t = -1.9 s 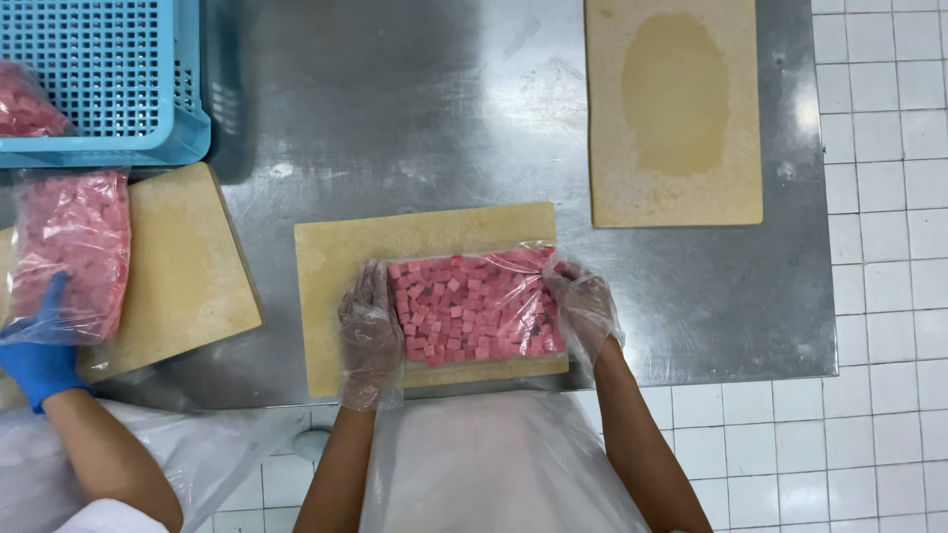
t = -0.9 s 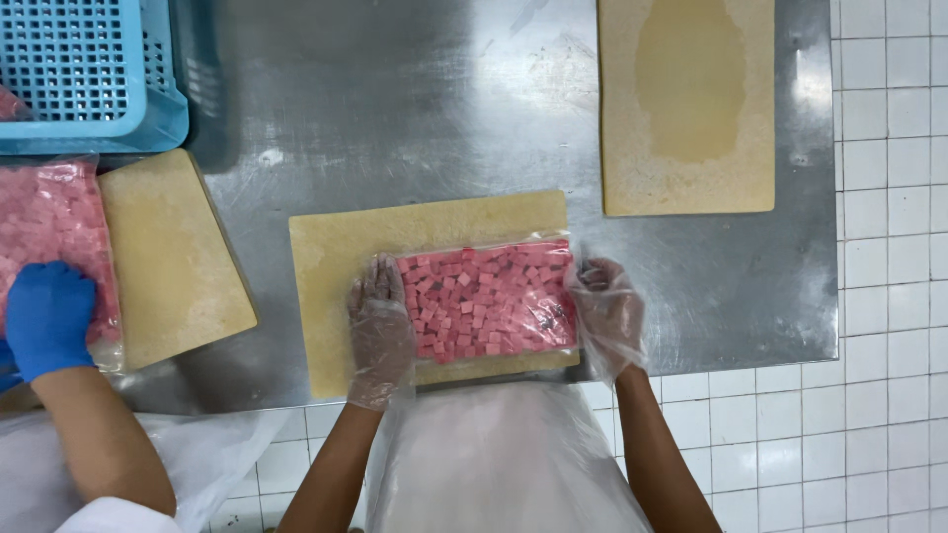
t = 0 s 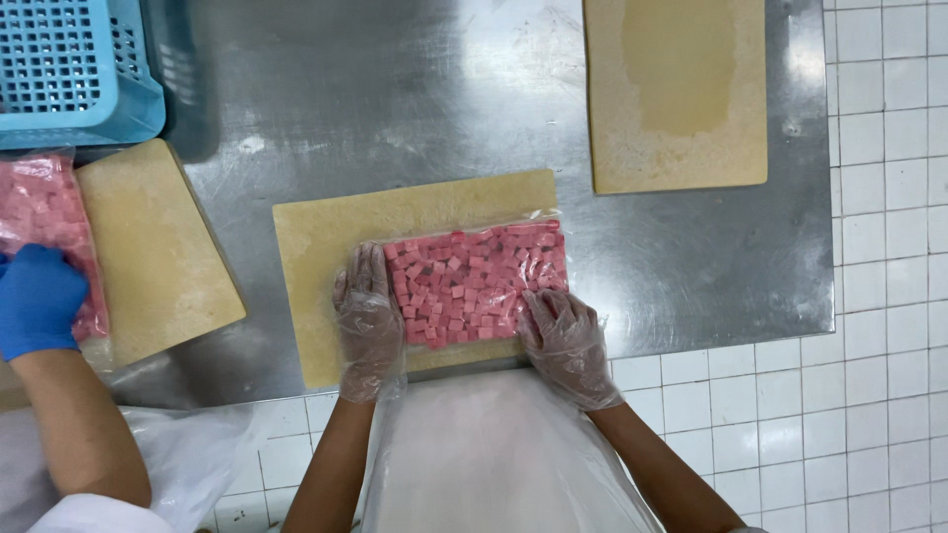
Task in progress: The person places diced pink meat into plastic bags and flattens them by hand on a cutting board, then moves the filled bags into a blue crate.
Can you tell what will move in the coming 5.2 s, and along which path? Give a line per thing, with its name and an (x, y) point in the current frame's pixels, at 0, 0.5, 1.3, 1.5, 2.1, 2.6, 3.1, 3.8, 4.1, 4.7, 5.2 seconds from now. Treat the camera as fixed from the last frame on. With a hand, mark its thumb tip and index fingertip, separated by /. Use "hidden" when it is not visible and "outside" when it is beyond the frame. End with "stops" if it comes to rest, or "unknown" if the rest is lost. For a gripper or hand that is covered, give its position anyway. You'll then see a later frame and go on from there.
right hand: (523, 316)/(525, 291) (521, 302)/(538, 281) (526, 318)/(533, 295) (525, 322)/(538, 302) (516, 311)/(568, 261) (527, 306)/(529, 277) (526, 308)/(535, 279) (493, 285)/(540, 258) (500, 283)/(538, 261) (502, 288)/(521, 266) (501, 302)/(521, 287)

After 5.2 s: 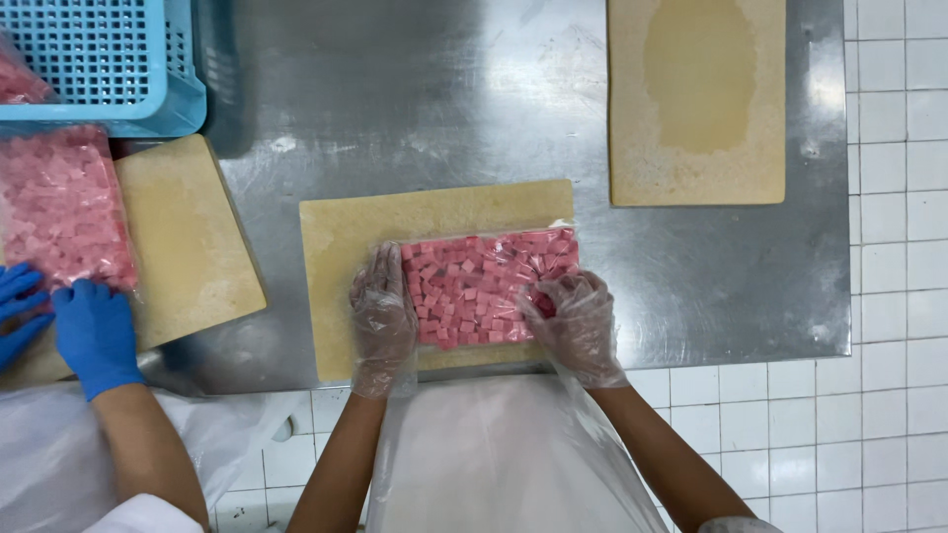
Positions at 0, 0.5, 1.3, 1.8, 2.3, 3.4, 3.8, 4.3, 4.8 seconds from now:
clear plastic bag of diced pink meat: (489, 287) (490, 286) (488, 283) (486, 284) (488, 283) (466, 280) (467, 281) (455, 284) (447, 280)
left hand: (403, 295)/(394, 249) (400, 292)/(396, 248) (397, 301)/(387, 243) (403, 290)/(392, 233) (395, 239)/(396, 251) (378, 300)/(370, 244) (390, 295)/(375, 245) (375, 314)/(374, 254) (365, 299)/(363, 240)
right hand: (516, 303)/(536, 289) (488, 312)/(494, 285) (588, 218)/(613, 197) (556, 215)/(568, 216) (569, 221)/(574, 219) (446, 272)/(447, 243) (449, 275)/(463, 239) (458, 310)/(476, 252) (494, 250)/(508, 198)

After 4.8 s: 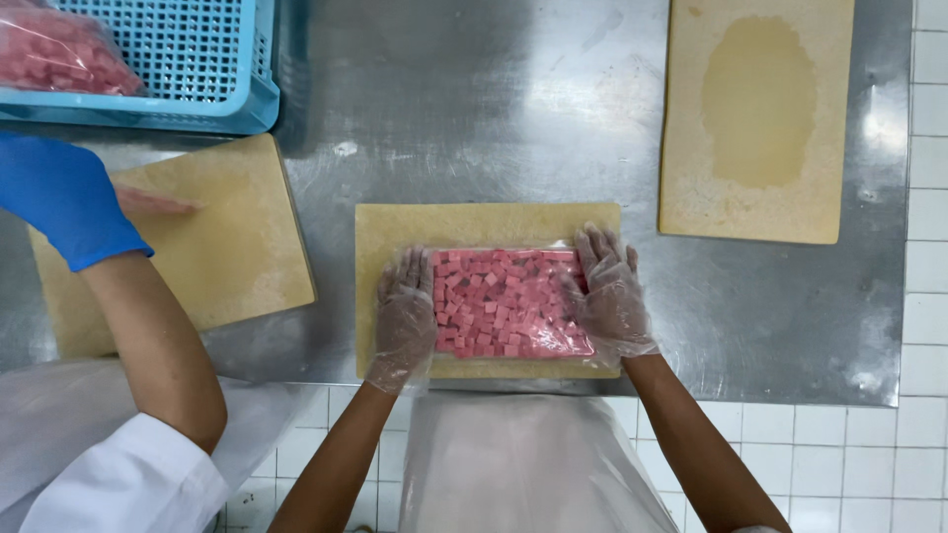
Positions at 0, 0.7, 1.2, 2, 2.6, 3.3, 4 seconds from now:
left hand: (421, 314)/(426, 256) (425, 325)/(429, 272) (431, 305)/(429, 267) (422, 302)/(427, 271) (415, 308)/(425, 277) (414, 314)/(425, 280) (419, 310)/(424, 271)
right hand: (558, 279)/(577, 229) (490, 321)/(502, 274) (495, 302)/(504, 282) (500, 304)/(503, 285) (512, 323)/(507, 282) (509, 301)/(501, 278) (516, 301)/(514, 289)

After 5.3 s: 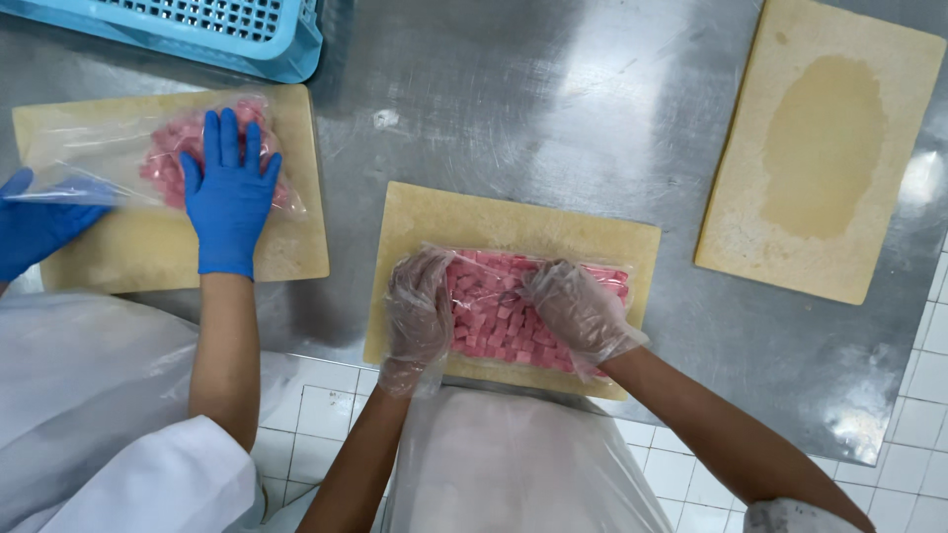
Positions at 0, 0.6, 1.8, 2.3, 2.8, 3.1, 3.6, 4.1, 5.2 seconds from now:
left hand: (439, 284)/(449, 251) (438, 278)/(444, 251) (435, 281)/(442, 257) (442, 293)/(447, 270) (444, 304)/(450, 277) (445, 297)/(442, 269) (444, 282)/(439, 246) (444, 300)/(447, 249) (441, 311)/(455, 255)
right hand: (544, 300)/(532, 280) (542, 299)/(538, 282) (529, 296)/(536, 287) (528, 310)/(535, 300) (531, 309)/(541, 305) (527, 312)/(539, 295) (536, 308)/(546, 269) (533, 316)/(551, 273) (558, 304)/(580, 256)

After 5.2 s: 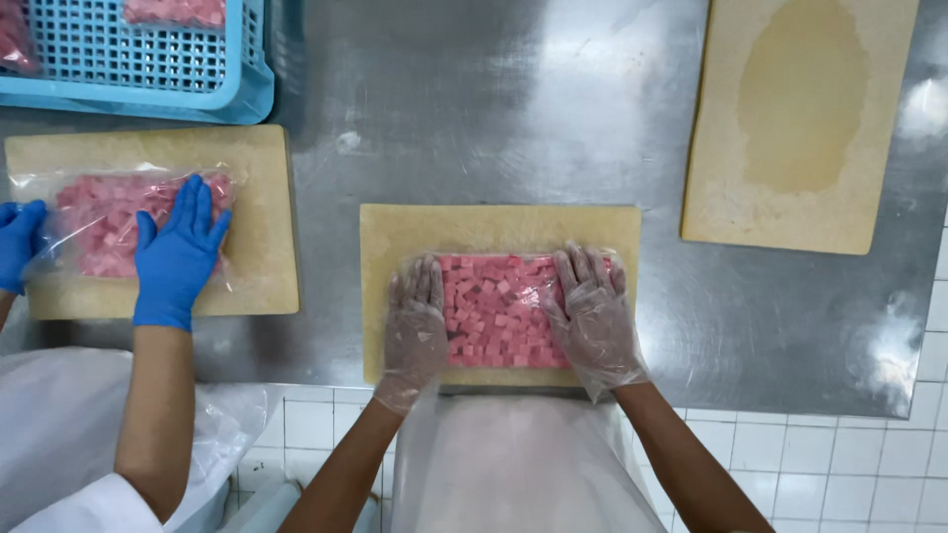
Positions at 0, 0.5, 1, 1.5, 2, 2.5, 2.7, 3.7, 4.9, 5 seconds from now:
left hand: (432, 324)/(436, 267) (435, 310)/(446, 262) (435, 324)/(441, 266) (437, 344)/(439, 294) (436, 318)/(439, 255) (436, 316)/(440, 249) (432, 332)/(444, 272) (459, 358)/(439, 312) (465, 363)/(456, 337) (467, 363)/(457, 336)
right hand: (543, 302)/(558, 252) (533, 310)/(555, 269) (505, 341)/(536, 284) (545, 289)/(572, 248) (574, 291)/(590, 255) (512, 270)/(518, 227) (516, 271)/(521, 231) (474, 355)/(464, 320) (476, 374)/(456, 348) (481, 376)/(465, 349)

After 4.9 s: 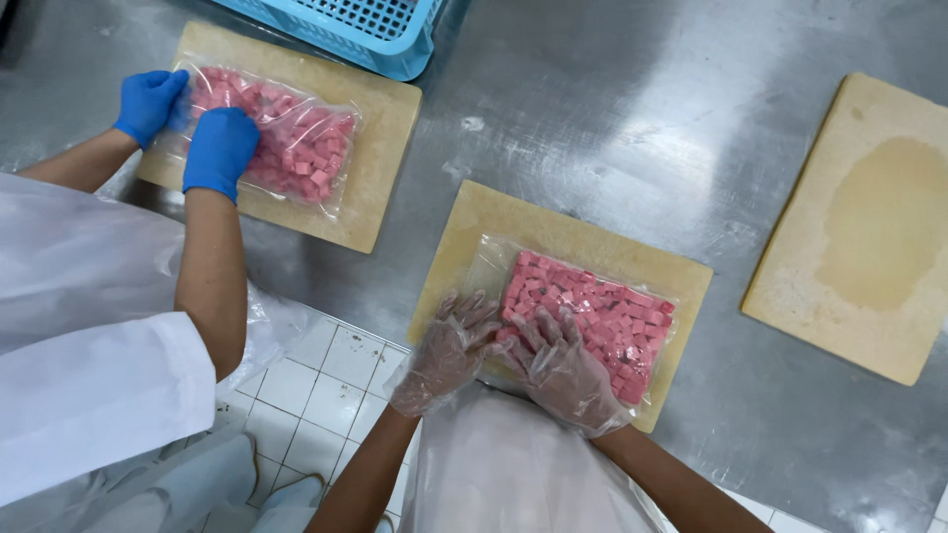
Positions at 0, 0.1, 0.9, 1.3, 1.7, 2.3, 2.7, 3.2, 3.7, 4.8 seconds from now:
left hand: (505, 352)/(503, 327) (508, 353)/(505, 326) (506, 354)/(509, 331) (508, 346)/(506, 329) (505, 350)/(504, 328) (508, 322)/(507, 278) (497, 294)/(515, 247) (492, 294)/(510, 249) (497, 288)/(517, 240) (496, 296)/(515, 250)
right hand: (512, 366)/(505, 334) (515, 370)/(509, 340) (511, 373)/(514, 339) (505, 336)/(521, 291) (506, 322)/(515, 311) (533, 329)/(536, 294) (537, 329)/(543, 288) (615, 308)/(629, 267) (616, 296)/(629, 271) (595, 305)/(601, 296)

